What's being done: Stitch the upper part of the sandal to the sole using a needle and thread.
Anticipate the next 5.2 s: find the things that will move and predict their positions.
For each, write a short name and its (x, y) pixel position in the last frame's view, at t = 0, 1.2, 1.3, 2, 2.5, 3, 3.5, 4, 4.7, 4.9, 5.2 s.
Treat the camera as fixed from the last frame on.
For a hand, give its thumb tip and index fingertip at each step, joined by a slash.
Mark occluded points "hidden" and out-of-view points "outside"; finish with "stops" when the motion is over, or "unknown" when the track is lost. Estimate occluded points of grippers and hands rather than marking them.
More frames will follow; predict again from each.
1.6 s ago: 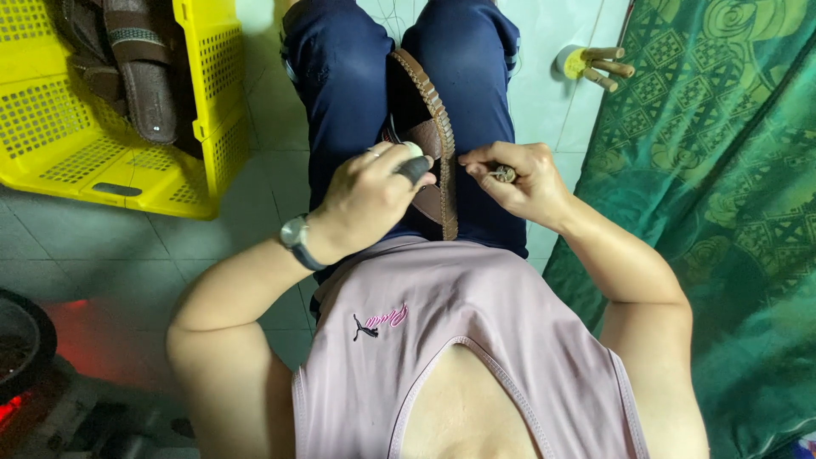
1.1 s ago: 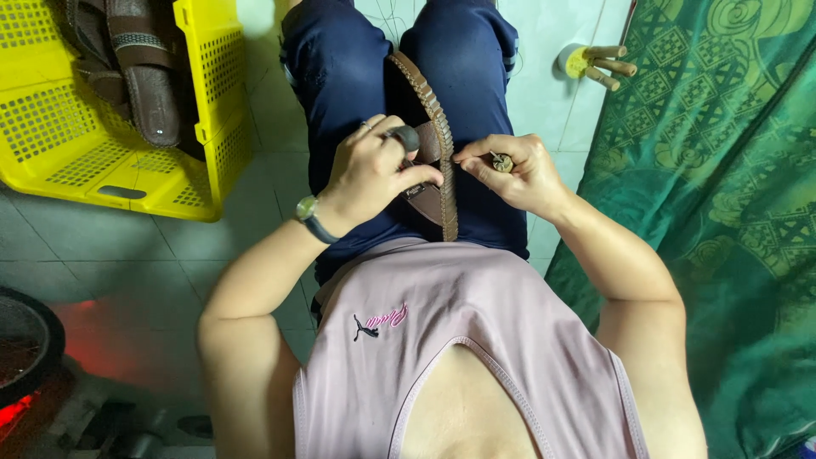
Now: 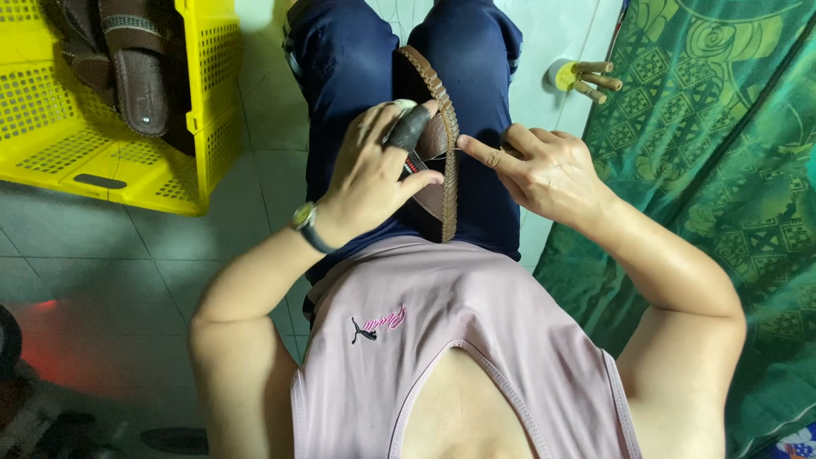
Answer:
wooden-handled stitching awl: hidden hidden hidden (467, 150) (458, 154) (475, 160) (492, 167) (508, 173) (549, 151) (741, 141) (668, 147)
thin dark thread: hidden hidden hidden hidden hidden hidden (491, 154) (474, 157) (440, 164) (555, 135) (488, 137)
left hand: (445, 170)/(433, 108) (434, 151)/(442, 107) (420, 142)/(432, 123) (447, 168)/(418, 176) (417, 162)/(412, 143) (436, 178)/(437, 145) (463, 162)/(458, 139) (402, 173)/(396, 150) (418, 171)/(404, 158) (350, 142)/(352, 151) (237, 111)/(228, 96)
right hand: (498, 154)/(461, 140) (478, 146)/(465, 143) (472, 145)/(462, 145) (468, 158)/(455, 131) (461, 160)/(456, 144) (497, 164)/(463, 152) (564, 169)/(527, 143) (477, 181)/(481, 168) (530, 160)/(530, 161) (797, 90)/(790, 83) (801, 80)/(781, 84)

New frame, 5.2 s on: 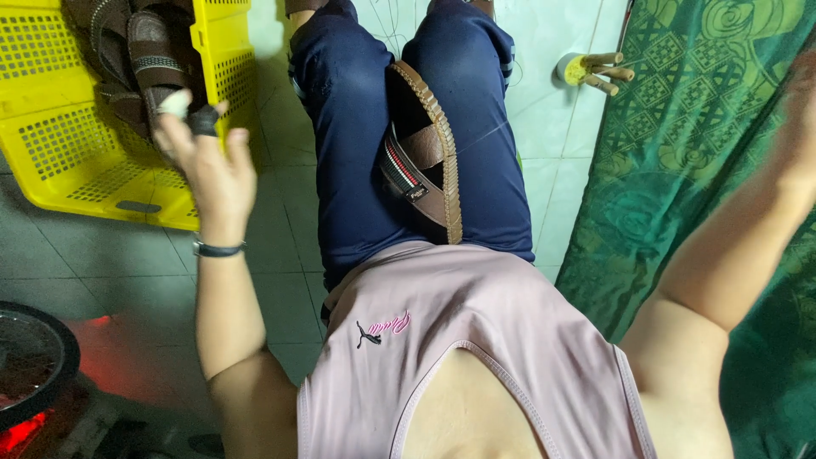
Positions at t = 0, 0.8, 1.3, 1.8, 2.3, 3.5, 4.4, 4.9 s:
brown sandal with striped strap: (427, 150) (428, 145) (430, 145) (441, 129) (435, 133) (428, 134) stops
wooden-handled stitching awl: (669, 132) (489, 158) (485, 145) hidden hidden hidden hidden hidden
thin dark thread: (482, 135) hidden hidden hidden hidden hidden hidden (434, 152)
left hand: (235, 126)/(226, 112) (434, 169)/(401, 167) (340, 147)/(343, 160) (454, 158)/(442, 96) (462, 160)/(453, 108) (415, 185)/(422, 176) (412, 173)/(397, 144) (427, 174)/(413, 150)
right hand: outside/(805, 56) (459, 158)/(455, 154) (483, 158)/(483, 127) (498, 146)/(469, 128) (465, 151)/(461, 134) (459, 147)/(455, 133) stops

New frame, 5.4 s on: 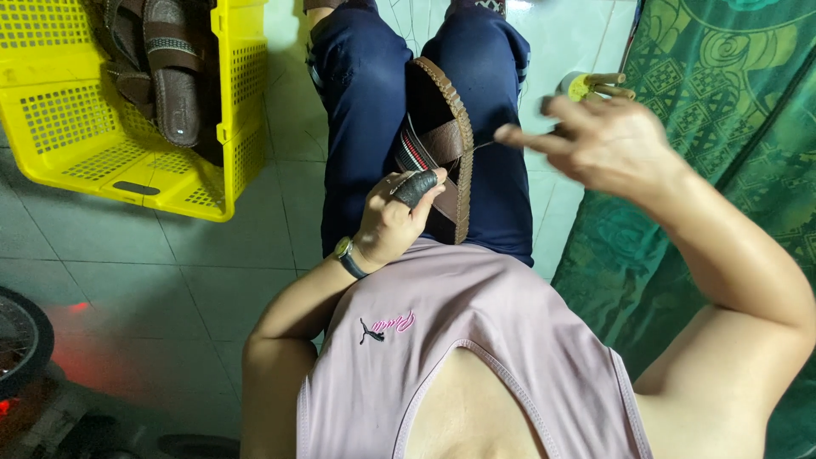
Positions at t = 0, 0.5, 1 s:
brown sandal with striped strap: (444, 145) (452, 145) (471, 146)
wooden-handled stitching awl: hidden (503, 202) (512, 162)
thin dark thread: (479, 147) (498, 134) hidden
left hand: (453, 184)/(440, 175) (392, 156)/(396, 134) (469, 155)/(508, 95)
right hand: (547, 142)/(506, 135) (482, 213)/(462, 190) (504, 152)/(501, 138)

